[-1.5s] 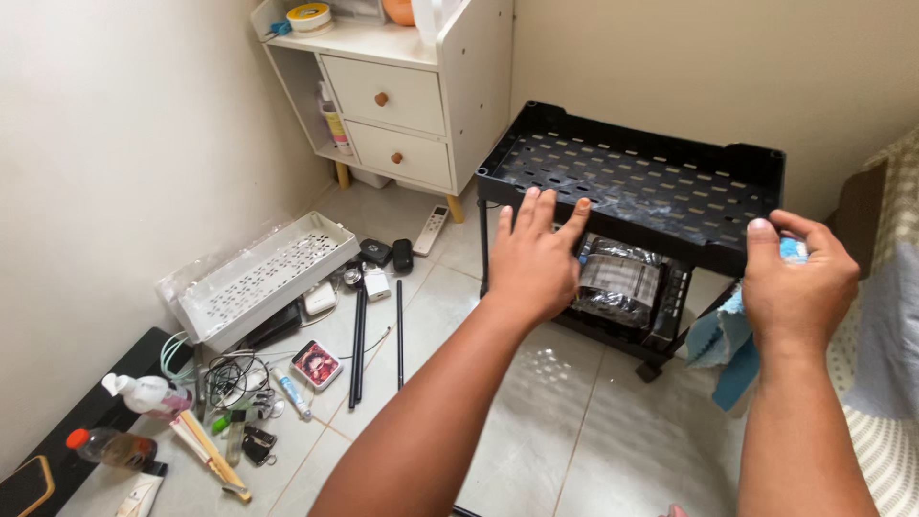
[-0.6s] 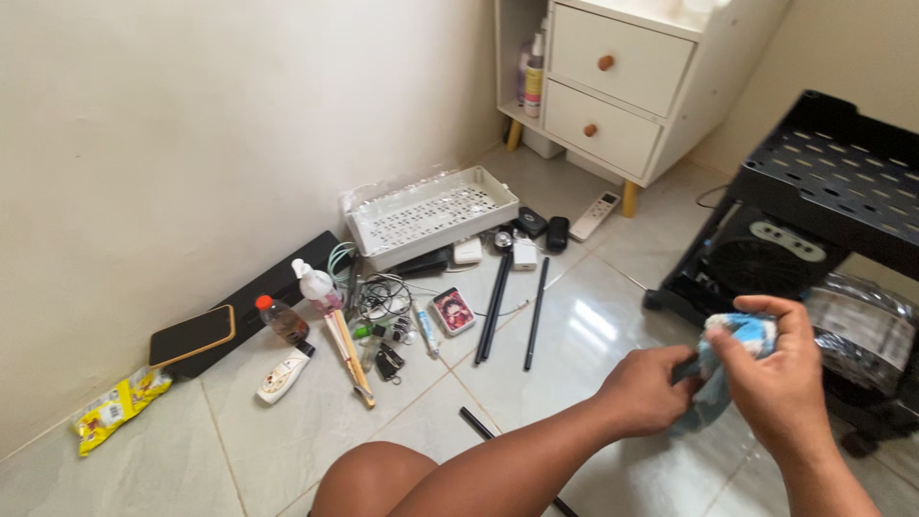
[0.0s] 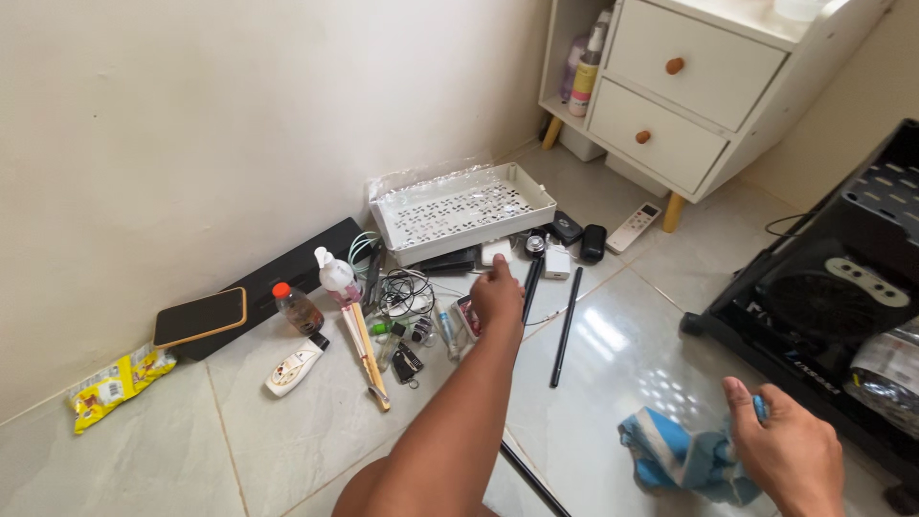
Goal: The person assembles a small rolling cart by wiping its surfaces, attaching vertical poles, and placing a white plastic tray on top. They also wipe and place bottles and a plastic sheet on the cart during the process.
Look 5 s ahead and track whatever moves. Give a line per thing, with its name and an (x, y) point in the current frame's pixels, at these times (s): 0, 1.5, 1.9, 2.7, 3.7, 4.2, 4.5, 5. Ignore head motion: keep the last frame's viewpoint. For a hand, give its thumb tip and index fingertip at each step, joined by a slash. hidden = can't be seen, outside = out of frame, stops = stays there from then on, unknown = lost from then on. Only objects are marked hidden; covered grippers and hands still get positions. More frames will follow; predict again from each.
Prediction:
blue and white striped cloth: (692, 454) (650, 455) (654, 453) (774, 439) outside outside outside outside
clear plastic sheet: (427, 175) (427, 175) (414, 180) (699, 132) outside outside outside outside
left hand: (501, 257)/(514, 276) (387, 240)/(399, 251) (389, 255)/(392, 257) (748, 216)/(775, 190) outside outside outside outside
right hand: (735, 391)/(753, 426) (658, 455)/(658, 438) (660, 446)/(665, 434) (870, 401)/(851, 395) outside outside outside outside

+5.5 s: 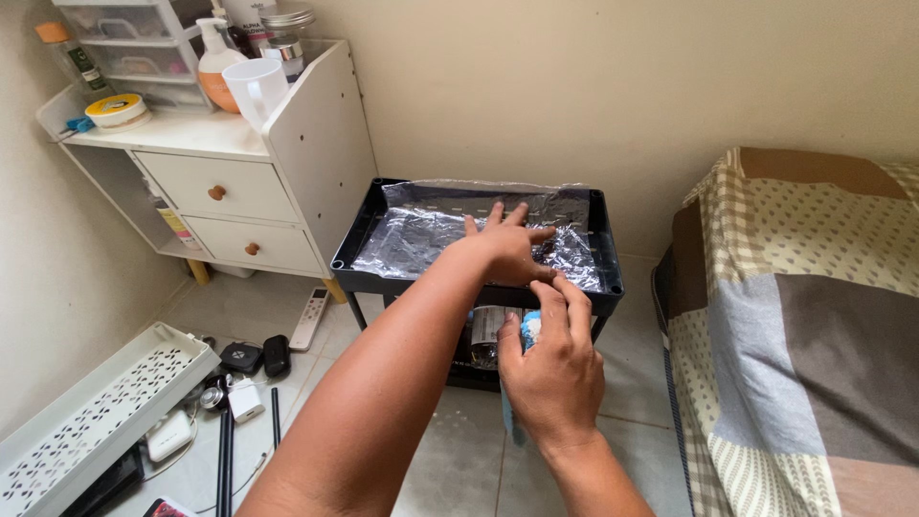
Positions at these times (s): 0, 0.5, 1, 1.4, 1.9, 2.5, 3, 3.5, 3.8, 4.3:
blue and white striped cloth: (523, 359) (540, 330) (529, 341) (516, 381) (519, 394) (524, 372) (453, 406) outside stops
clear plastic sheet: (477, 237) (478, 241) (488, 242) (499, 242) (504, 246) (504, 239) (447, 243) stops
left hand: (558, 282)/(553, 230) (590, 290)/(584, 232) (549, 226)/(541, 212) (451, 266)/(435, 266) (450, 211)/(455, 180) (497, 232)/(503, 203) (381, 273)/(374, 298) (394, 434)/(434, 414) (373, 428)/(427, 417) (382, 453)/(423, 446)
right hand: (511, 321)/(539, 284) (521, 324)/(553, 279) (515, 328)/(543, 279) (518, 320)/(541, 291) (519, 310)/(539, 300) (520, 310)/(543, 302) (497, 329)/(512, 340) (419, 379)/(410, 350) (410, 393)/(414, 365) (348, 456)/(375, 385)

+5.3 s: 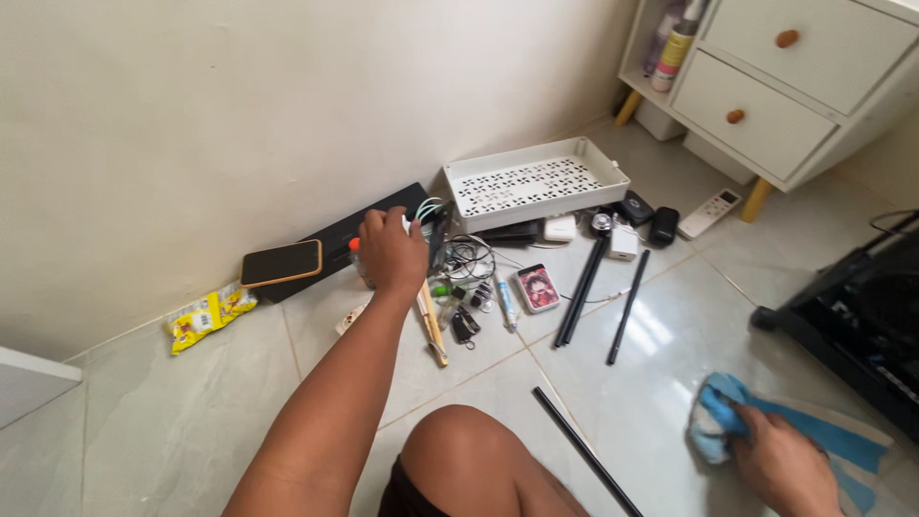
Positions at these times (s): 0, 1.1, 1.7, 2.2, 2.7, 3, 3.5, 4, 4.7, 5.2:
blue and white striped cloth: (775, 431) (380, 294) (417, 236) (891, 322) hidden hidden hidden outside outside (790, 417)
plastic bottle with orange cap: (356, 253) (354, 263) (381, 237) (782, 189) outside outside outside outside hidden hidden
left hand: (418, 222)/(404, 208) (369, 265)/(340, 245) (388, 219)/(389, 204) (794, 110)/(795, 104) outside outside outside outside outside (645, 295)/(630, 289)
right hand: (724, 438)/(741, 402) (433, 256)/(435, 258) (520, 217)/(504, 212) (885, 273)/(845, 266) outside outside outside outside outside (872, 363)/(845, 363)

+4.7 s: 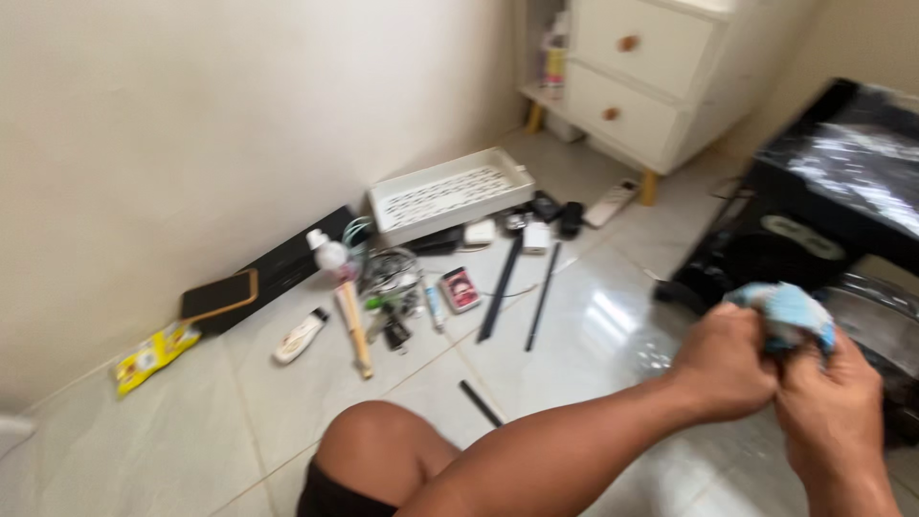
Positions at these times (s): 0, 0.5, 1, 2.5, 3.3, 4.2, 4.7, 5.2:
blue and white striped cloth: (778, 316) (701, 378) (689, 349) (702, 310) (672, 300) (608, 325) (708, 328) (798, 337)
white pump bottle with pink label: (332, 257) (332, 257) (346, 263) (659, 311) (647, 295) (613, 249) (641, 273) (657, 310)
left hand: (775, 356)/(771, 352) (555, 281)/(544, 278) (372, 270)/(320, 262) (665, 328)/(667, 307) (596, 285)/(655, 312) (590, 239)/(636, 257) (622, 273)/(659, 277) (639, 295)/(685, 315)
right hand: (797, 329)/(776, 321) (753, 318)/(739, 322) (756, 328)/(731, 328) (707, 293)/(662, 307) (667, 309)/(665, 297) (624, 334)/(649, 263) (709, 323)/(742, 286) (755, 305)/(749, 278)

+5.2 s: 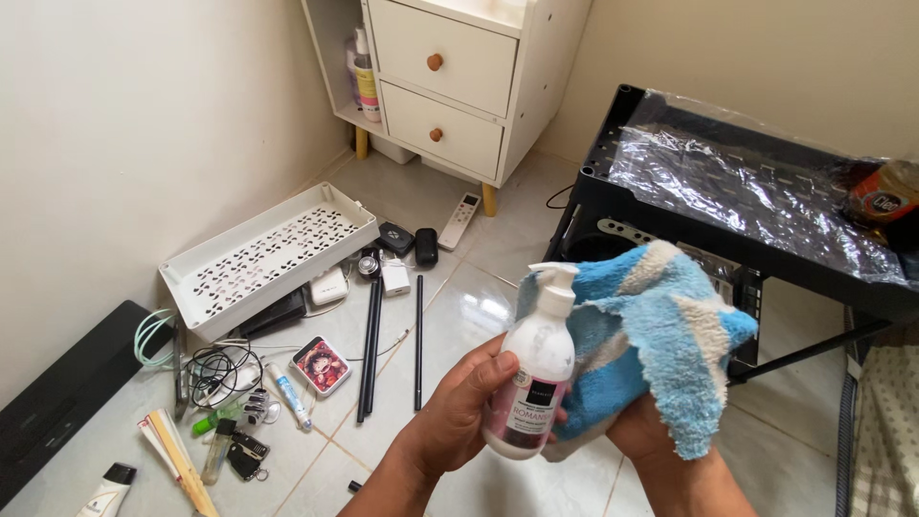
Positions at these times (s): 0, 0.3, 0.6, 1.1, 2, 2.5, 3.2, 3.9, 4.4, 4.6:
blue and white striped cloth: (653, 342) (570, 357) (586, 345) (617, 353) (679, 355) (662, 359) (622, 379) (605, 343) (540, 336) (518, 349)
white pump bottle with pink label: (533, 371) (534, 366) (535, 362) (537, 355) (554, 355) (543, 349) (542, 353) (505, 326) (550, 336) (525, 337)
left hand: (509, 349)/(555, 344) (553, 414)/(561, 385) (563, 397)/(565, 336) (570, 390)/(534, 308) (569, 394)/(534, 310) (564, 385)/(530, 306) (558, 393)/(558, 315) (460, 303)/(509, 296) (520, 342)/(532, 295) (501, 335)/(503, 296)
right hand: (612, 321)/(598, 292) (594, 323)/(587, 285) (600, 322)/(609, 270) (643, 311)/(639, 293) (657, 309)/(626, 288) (670, 312)/(626, 303) (623, 326)/(593, 307) (627, 308)/(595, 275) (575, 326)/(548, 307) (522, 359)/(550, 288)

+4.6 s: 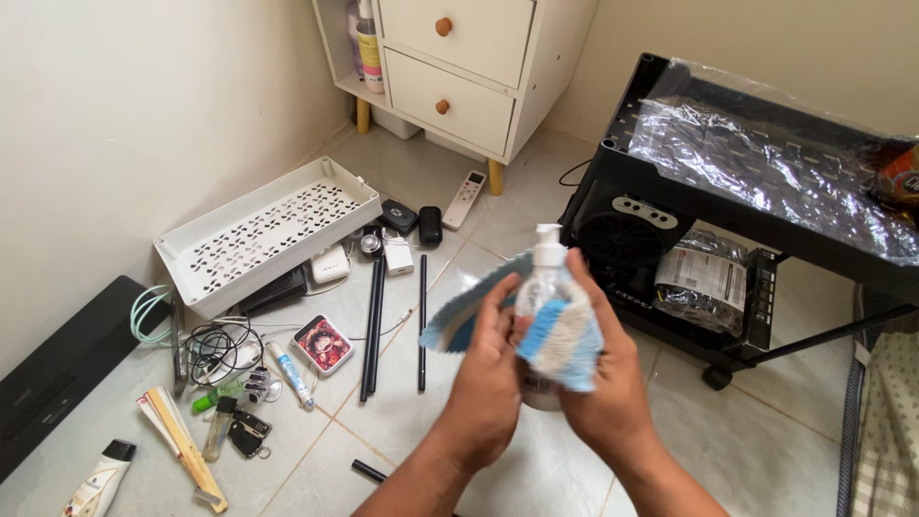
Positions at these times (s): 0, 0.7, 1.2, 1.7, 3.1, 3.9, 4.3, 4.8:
blue and white striped cloth: (538, 327) (462, 376) (778, 329) (893, 323) (675, 328) (625, 327) (611, 325) (594, 325)
white pump bottle with pink label: (546, 316) (570, 324) (744, 163) (893, 96) (823, 157) stops
left hand: (522, 313)/(524, 273) (619, 360)/(542, 285) (792, 169)/(737, 130) (912, 123)/(900, 57) (574, 312)/(552, 325) (427, 266)/(399, 261) (425, 259)/(396, 240) (462, 245)/(444, 220)
right hand: (542, 338)/(574, 265) (571, 332)/(556, 318) (841, 279)/(814, 267) outside/(886, 313) (693, 311)/(691, 333) (641, 318)/(638, 319) (629, 322)/(622, 311) (607, 322)/(603, 307)

